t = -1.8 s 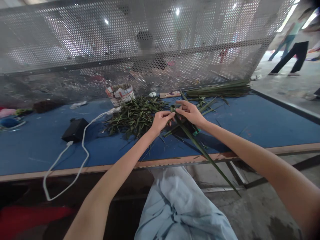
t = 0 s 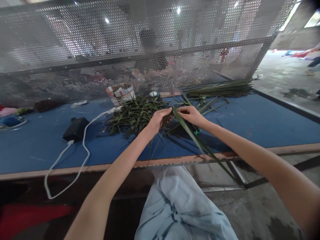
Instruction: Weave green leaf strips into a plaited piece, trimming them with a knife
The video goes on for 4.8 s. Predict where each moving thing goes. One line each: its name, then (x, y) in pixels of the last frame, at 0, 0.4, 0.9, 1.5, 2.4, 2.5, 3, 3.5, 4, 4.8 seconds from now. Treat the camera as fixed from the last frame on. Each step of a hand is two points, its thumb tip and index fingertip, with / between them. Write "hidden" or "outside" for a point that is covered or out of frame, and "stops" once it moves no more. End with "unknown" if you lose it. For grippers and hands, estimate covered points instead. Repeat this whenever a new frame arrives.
left hand: (173, 108)/(173, 113) (173, 110)/(172, 107) (175, 118)/(177, 107) (174, 116)/(177, 113) (170, 108)/(171, 115) (170, 108)/(170, 115) (174, 112)/(176, 116) (178, 115)/(178, 119) (177, 113)/(179, 116) (174, 111)/(177, 115)
right hand: (175, 113)/(178, 118) (175, 113)/(174, 111) (178, 112)/(177, 112) (175, 114)/(176, 115) (176, 111)/(173, 112) (176, 114)/(172, 109) (175, 112)/(177, 114) (175, 112)/(178, 116) stops

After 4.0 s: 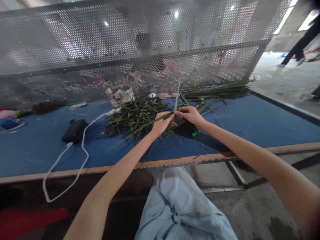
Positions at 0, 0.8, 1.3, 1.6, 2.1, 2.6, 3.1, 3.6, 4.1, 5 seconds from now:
left hand: (176, 114)/(178, 118) (173, 113)/(176, 116) (176, 114)/(174, 117) (179, 116)/(176, 118) (177, 116)/(174, 119) (171, 111)/(170, 115) (178, 115)/(174, 119) (178, 116)/(175, 120) (174, 112)/(172, 116) (170, 111)/(169, 115)
right hand: (174, 112)/(176, 116) (175, 112)/(178, 117) (177, 109)/(180, 118) (177, 109)/(180, 117) (189, 93)/(186, 99) (182, 109)/(187, 111) (177, 107)/(184, 111) (175, 109)/(177, 114) (176, 116)/(175, 119) (175, 117)/(169, 111)

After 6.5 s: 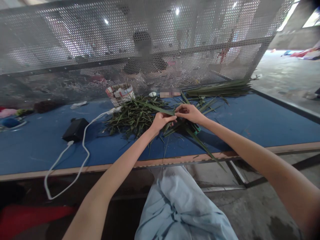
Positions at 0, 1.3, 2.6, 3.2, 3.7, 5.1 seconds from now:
left hand: (177, 117)/(176, 120) (172, 120)/(175, 120) (176, 111)/(174, 116) (178, 112)/(178, 118) (180, 118)/(177, 123) (180, 116)/(176, 123)
right hand: (175, 115)/(177, 113) (171, 119)/(176, 117) (176, 109)/(179, 113) (175, 110)/(180, 117) (174, 113)/(181, 119) (176, 108)/(181, 117)

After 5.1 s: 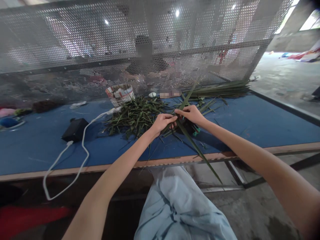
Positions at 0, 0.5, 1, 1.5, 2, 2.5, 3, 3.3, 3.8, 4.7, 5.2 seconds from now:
plaited green leaf piece: (177, 115) (175, 114) (176, 112) (175, 112) (176, 113) (174, 113) (168, 113) (168, 113) (171, 112) stops
left hand: (180, 117)/(176, 124) (176, 113)/(172, 119) (176, 113)/(173, 120) (176, 113)/(174, 119) (178, 114)/(175, 122) (177, 113)/(173, 121) (168, 109)/(167, 116) (168, 108)/(167, 115) (171, 108)/(170, 115) (175, 112)/(172, 115) (173, 113)/(174, 111)
right hand: (176, 109)/(181, 118) (182, 106)/(179, 106) (180, 104)/(180, 108) (177, 107)/(176, 112) (177, 108)/(177, 110) (175, 112)/(172, 109) (173, 119)/(168, 112) (172, 119)/(168, 108) (173, 116)/(173, 117) (176, 112)/(174, 112) (175, 112)/(175, 113)

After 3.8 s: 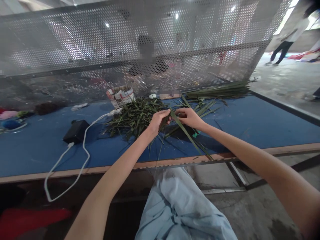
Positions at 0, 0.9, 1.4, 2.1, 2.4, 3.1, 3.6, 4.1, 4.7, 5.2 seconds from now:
left hand: (171, 109)/(170, 116) (175, 114)/(172, 116) (173, 114)/(174, 113) (176, 113)/(175, 114) (175, 112)/(175, 115) (172, 113)/(171, 118) (174, 113)/(173, 116) (176, 115)/(175, 117) (175, 113)/(176, 116) (172, 113)/(176, 116)

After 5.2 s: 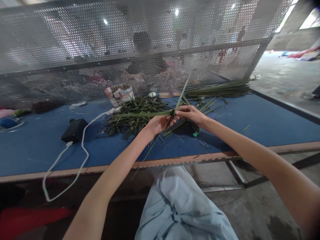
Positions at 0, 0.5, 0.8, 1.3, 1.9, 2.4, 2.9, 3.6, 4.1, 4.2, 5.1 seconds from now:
left hand: (172, 111)/(176, 114) (175, 112)/(173, 114) (178, 115)/(176, 117) (176, 114)/(174, 116) (173, 111)/(172, 114) (177, 113)/(175, 115) (180, 116)/(178, 118) (171, 108)/(170, 113) (173, 109)/(172, 112) (173, 109)/(172, 112) (175, 112)/(175, 115)
right hand: (175, 113)/(175, 116) (176, 110)/(176, 114) (176, 108)/(179, 116) (184, 96)/(183, 102) (180, 108)/(185, 110) (178, 106)/(182, 110) (176, 108)/(180, 113) (175, 119)/(169, 114) (175, 116)/(169, 110) (175, 115)/(169, 110) (178, 113)/(174, 114)

